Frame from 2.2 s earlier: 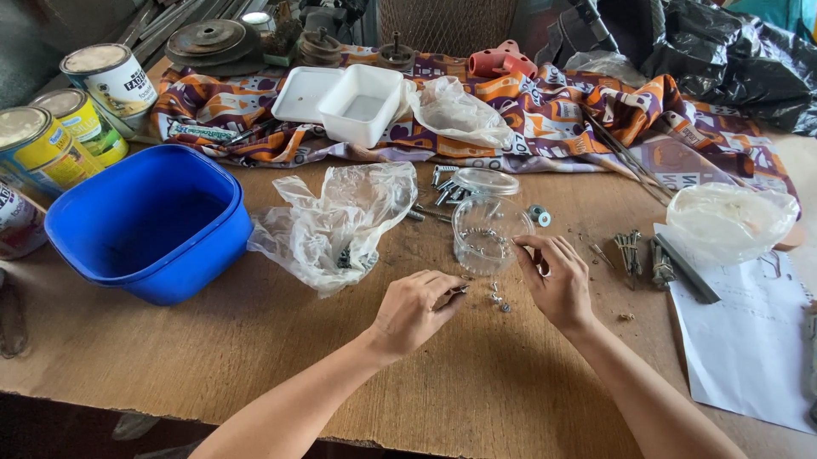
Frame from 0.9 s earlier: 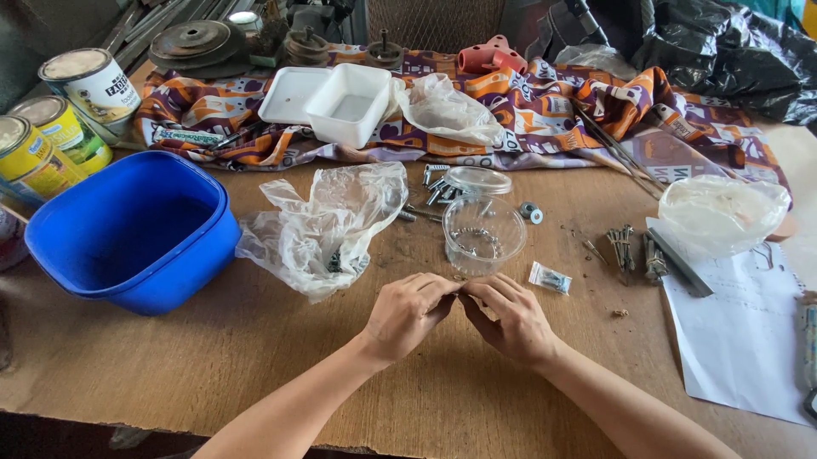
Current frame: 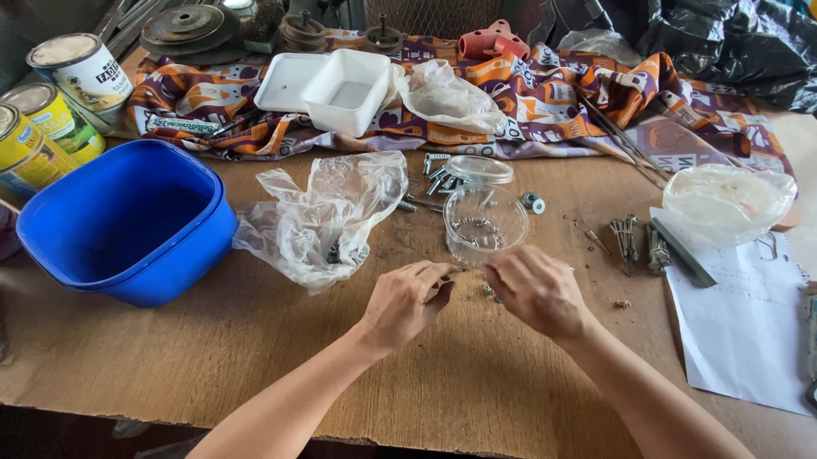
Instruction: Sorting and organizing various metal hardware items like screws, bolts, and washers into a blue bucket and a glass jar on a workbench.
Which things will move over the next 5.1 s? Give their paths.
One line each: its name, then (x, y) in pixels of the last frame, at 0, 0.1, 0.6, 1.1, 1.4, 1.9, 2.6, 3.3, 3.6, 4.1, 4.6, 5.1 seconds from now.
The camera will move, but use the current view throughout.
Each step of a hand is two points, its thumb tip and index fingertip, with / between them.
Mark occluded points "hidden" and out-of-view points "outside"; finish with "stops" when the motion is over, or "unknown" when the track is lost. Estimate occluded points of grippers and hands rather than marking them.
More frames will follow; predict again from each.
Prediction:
right hand: (488, 272)/(489, 265) (486, 279)/(484, 274) (494, 280)/(484, 277) (507, 253)/(508, 248) (513, 237)/(515, 233) (507, 245)/(505, 241) (487, 291)/(490, 282) (478, 301)/(478, 288) (477, 291)/(474, 278) (510, 235)/(508, 234) (491, 293)/(490, 282) (504, 300)/(502, 298)

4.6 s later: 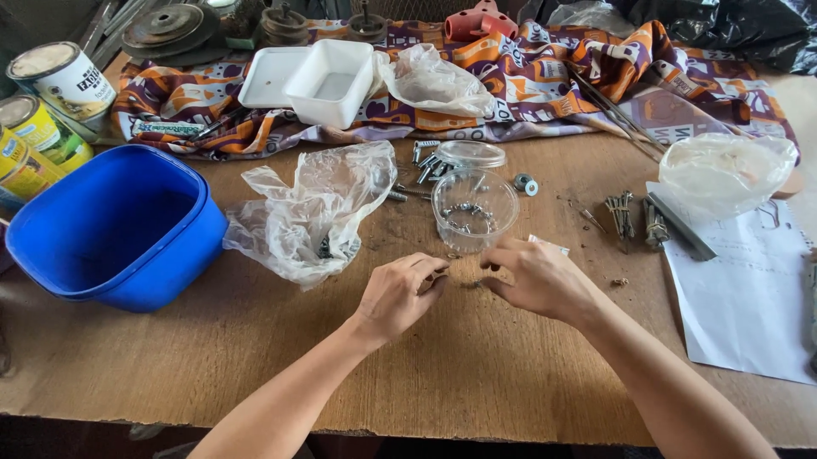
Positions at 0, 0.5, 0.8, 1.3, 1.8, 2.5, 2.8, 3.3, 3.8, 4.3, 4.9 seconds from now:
translucent plastic bag of screws: (310, 214) (310, 214) (310, 214) (310, 214) (310, 214) (310, 214) (310, 214) (310, 214) (310, 214) (313, 203) (293, 198)
small silver screw: (477, 282) (477, 282) (477, 282) (477, 282) (477, 282) (476, 280) (476, 279) (475, 250) (491, 219) hidden hidden
small silver screw: (493, 281) (496, 280) (487, 270) (497, 226) (486, 222) hidden hidden hidden hidden hidden hidden
left hand: (443, 280)/(446, 270) (442, 279)/(444, 269) (442, 280)/(443, 269) (440, 277)/(446, 269) (443, 278)/(446, 271) (442, 275)/(443, 264) (442, 274)/(443, 263) (439, 274)/(443, 263) (418, 244)/(420, 233) (325, 252)/(328, 246) (345, 256)/(338, 245)
right hand: (483, 279)/(482, 268) (497, 285)/(495, 283) (497, 275)/(493, 272) (501, 231)/(497, 228) (493, 227)/(490, 223) (474, 298)/(463, 274) (477, 287)/(478, 281) (478, 260)/(472, 253) (502, 225)/(494, 218) (506, 233)/(500, 224) (484, 254)/(476, 248)

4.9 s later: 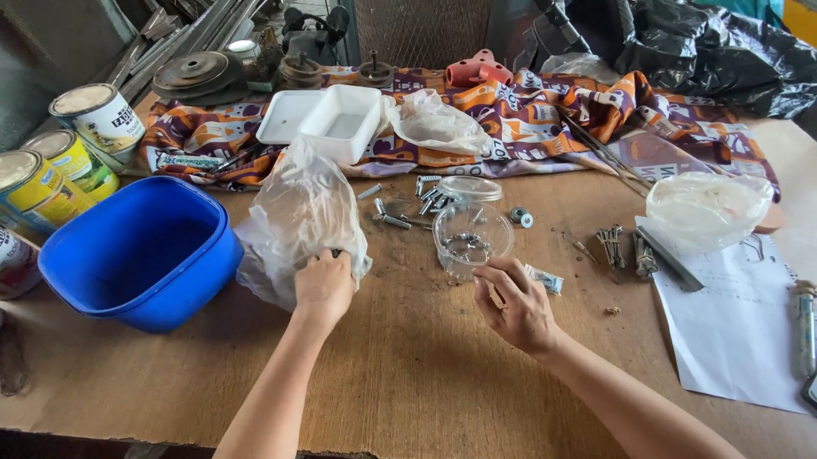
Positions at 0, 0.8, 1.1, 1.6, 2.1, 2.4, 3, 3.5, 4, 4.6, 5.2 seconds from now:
translucent plastic bag of screws: (303, 227) (291, 218) stops
handful of small metal screws: hidden (332, 252) (332, 250) (389, 272) (435, 304) (437, 303) (433, 306) (427, 306) (432, 312) stops
small dark screw: hidden hidden hidden hidden hidden hidden hidden hidden (448, 296) (484, 274) (493, 204)
left hand: (349, 282)/(343, 272) (322, 258)/(329, 253) (328, 253)/(332, 245) (403, 278)/(412, 270) (447, 313)/(457, 294) (445, 310)/(455, 286) (438, 311)/(451, 299) (439, 308)/(447, 300) (430, 292)/(433, 289) (410, 280)/(416, 275) (397, 276)/(405, 266)
right hand: (480, 282)/(472, 275) (475, 286)/(466, 282) (475, 285)/(466, 282) (458, 296)/(454, 290) (453, 318)/(449, 302) (455, 315)/(447, 294) (459, 309)/(449, 300) (455, 306)/(448, 297) (455, 304)/(447, 293) (483, 272)/(485, 270) (490, 207)/(499, 205)

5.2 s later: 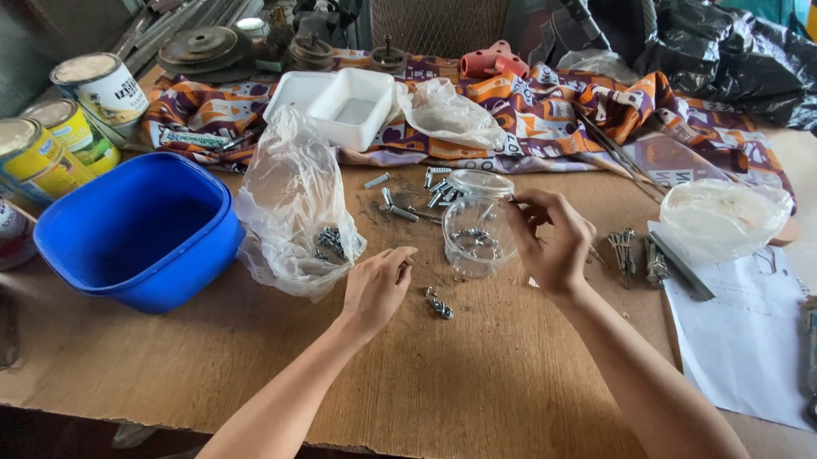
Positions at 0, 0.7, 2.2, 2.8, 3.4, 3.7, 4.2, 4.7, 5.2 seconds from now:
clear round plastic tub: (480, 236) (480, 236) (480, 236) (480, 236) (480, 236) (480, 237) (486, 244) (486, 245) (491, 248)
small dark screw: (512, 199) (505, 197) (483, 213) (500, 207) (496, 226) hidden hidden hidden hidden
left hand: (405, 268)/(413, 257) (407, 262)/(417, 253) (469, 225)/(481, 192) (463, 239)/(472, 224) (425, 308)/(427, 290) (423, 311)/(428, 295) (435, 309)/(438, 296) (425, 294)/(427, 277) (484, 230)/(485, 211)
right hand: (508, 201)/(518, 200) (507, 205)/(506, 194) (493, 220)/(488, 209) (504, 213)/(503, 209) (498, 231)/(499, 228) (486, 247)/(489, 248) (490, 280)/(489, 275) (488, 257)/(481, 251) (492, 224)/(489, 210)

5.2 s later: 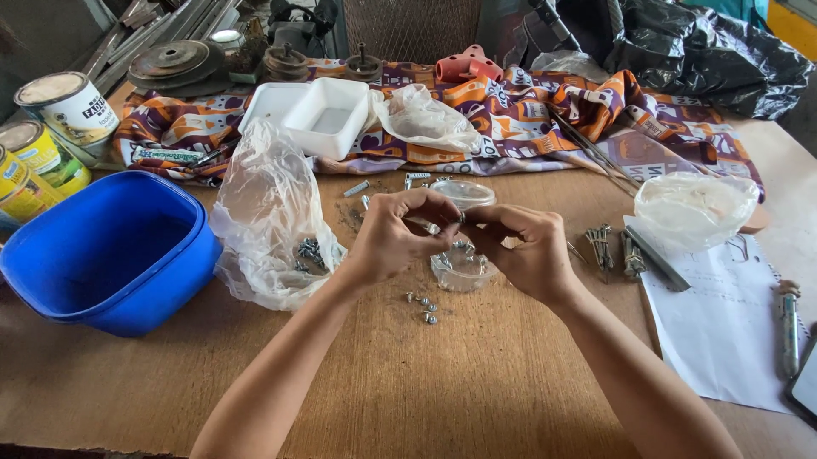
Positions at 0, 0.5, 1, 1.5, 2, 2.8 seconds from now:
small silver screw: (461, 218) (458, 225) (550, 197) hidden hidden hidden
small silver screw: hidden hidden (450, 214) (452, 214) (464, 214) (476, 231)
left hand: (458, 235)/(459, 215) (461, 235)/(459, 216) (452, 225)/(451, 205) (455, 221)/(453, 191) (461, 224)/(457, 191) (410, 308)/(407, 287)
right hand: (467, 229)/(463, 215) (469, 225)/(462, 209) (531, 196)/(558, 189) (479, 224)/(482, 213) (469, 227)/(468, 210) (485, 237)/(479, 232)

